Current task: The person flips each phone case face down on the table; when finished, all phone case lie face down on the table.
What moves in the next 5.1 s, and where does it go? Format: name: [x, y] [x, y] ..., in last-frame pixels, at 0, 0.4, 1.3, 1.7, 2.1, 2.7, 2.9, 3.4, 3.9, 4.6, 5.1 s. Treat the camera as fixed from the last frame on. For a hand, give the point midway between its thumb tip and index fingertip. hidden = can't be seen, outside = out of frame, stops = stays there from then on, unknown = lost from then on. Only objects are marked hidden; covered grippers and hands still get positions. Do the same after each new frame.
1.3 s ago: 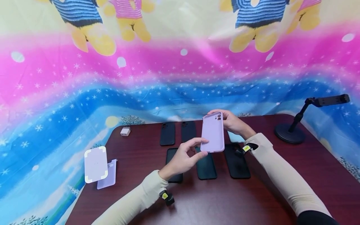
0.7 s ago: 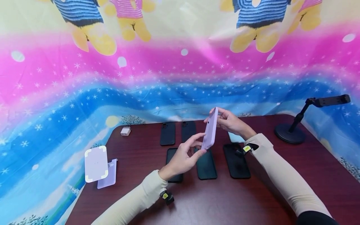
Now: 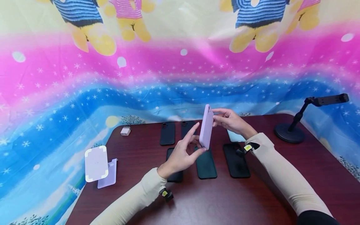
lavender phone case: [206, 127] [210, 128] [209, 125] [210, 123] [211, 121] [208, 126] [208, 127] [207, 129] [205, 129] [203, 124] [203, 124]
mint blue phone case: [235, 136] [235, 136] [235, 136] [235, 136] [235, 136] [235, 136] [235, 136] [235, 136] [235, 136] [235, 136] [224, 125]
left hand: [204, 137] [205, 139] [207, 140] [210, 134] [213, 131] [214, 138] [213, 139] [211, 141] [211, 141] [233, 137] [236, 141]
right hand: [213, 114] [216, 115] [217, 114] [219, 111] [220, 109] [218, 115] [217, 116] [216, 119] [215, 119] [242, 117] [237, 118]

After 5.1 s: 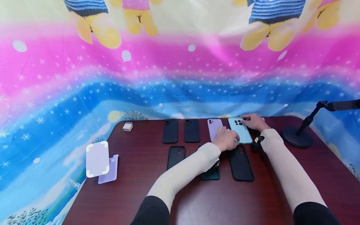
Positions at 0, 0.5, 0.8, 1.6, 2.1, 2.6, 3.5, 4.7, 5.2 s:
mint blue phone case: [240, 130] [240, 128] [239, 124] [227, 133] [215, 148] [213, 153] [215, 156] [222, 155] [223, 153]
left hand: [242, 142] [242, 141] [238, 137] [222, 150] [211, 162] [211, 170] [212, 173] [216, 172] [217, 170]
right hand: [243, 119] [245, 116] [243, 110] [233, 114] [224, 125] [226, 130] stops

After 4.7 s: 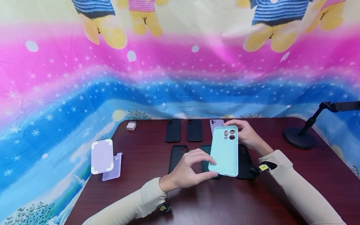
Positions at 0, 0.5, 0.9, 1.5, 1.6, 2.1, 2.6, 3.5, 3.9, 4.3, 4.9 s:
mint blue phone case: [224, 151] [226, 149] [224, 145] [220, 140] [220, 140] [221, 142] [225, 144] [237, 129] [246, 126] [249, 127] [247, 129]
left hand: [218, 170] [219, 168] [219, 160] [216, 152] [216, 153] [217, 155] [219, 160] [235, 137] [245, 136] [247, 137] [248, 140]
right hand: [227, 129] [229, 130] [230, 128] [231, 125] [231, 126] [230, 126] [233, 123] [244, 112] [252, 112] [254, 115] [252, 122]

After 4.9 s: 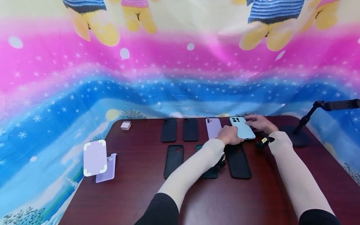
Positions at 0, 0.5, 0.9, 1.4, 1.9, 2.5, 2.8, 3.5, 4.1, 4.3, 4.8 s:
black phone case: [174, 159] [174, 159] [174, 159] [174, 159] [174, 159] [174, 159] [174, 159] [172, 164] [179, 151] [182, 150] [187, 151]
left hand: [243, 139] [243, 139] [243, 139] [243, 135] [218, 140] [176, 171] [170, 180] [170, 181] [180, 165] [182, 165] [187, 166]
right hand: [247, 121] [246, 123] [246, 127] [247, 126] [210, 126] [187, 149] [184, 153] [186, 153] [195, 134] [198, 130] [201, 132]

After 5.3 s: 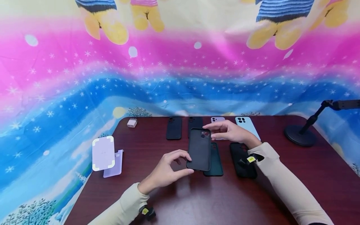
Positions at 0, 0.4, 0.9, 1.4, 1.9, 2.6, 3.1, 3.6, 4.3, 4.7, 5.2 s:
black phone case: [199, 149] [200, 149] [201, 146] [202, 146] [195, 147] [190, 151] [184, 154] [183, 159] [182, 162] [190, 161] [190, 161]
left hand: [194, 166] [195, 167] [195, 165] [198, 163] [190, 154] [189, 156] [185, 160] [182, 166] [181, 170] [180, 170] [194, 164]
right hand: [210, 132] [208, 131] [206, 129] [204, 130] [203, 130] [200, 131] [195, 137] [191, 145] [189, 148] [190, 146] [214, 141]

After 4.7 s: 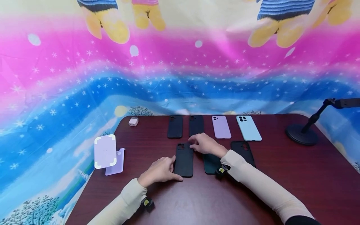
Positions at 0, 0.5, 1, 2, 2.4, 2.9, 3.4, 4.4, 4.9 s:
dark green phone case: [211, 162] [211, 162] [211, 162] [217, 152] [217, 148] [217, 150] [219, 149] [216, 144] [215, 146]
left hand: [181, 168] [194, 162] [211, 171] [211, 171] [211, 159] [211, 164] [212, 164] [213, 160] [209, 155]
right hand: [191, 145] [215, 140] [221, 142] [220, 135] [222, 129] [222, 131] [223, 131] [216, 130] [220, 128]

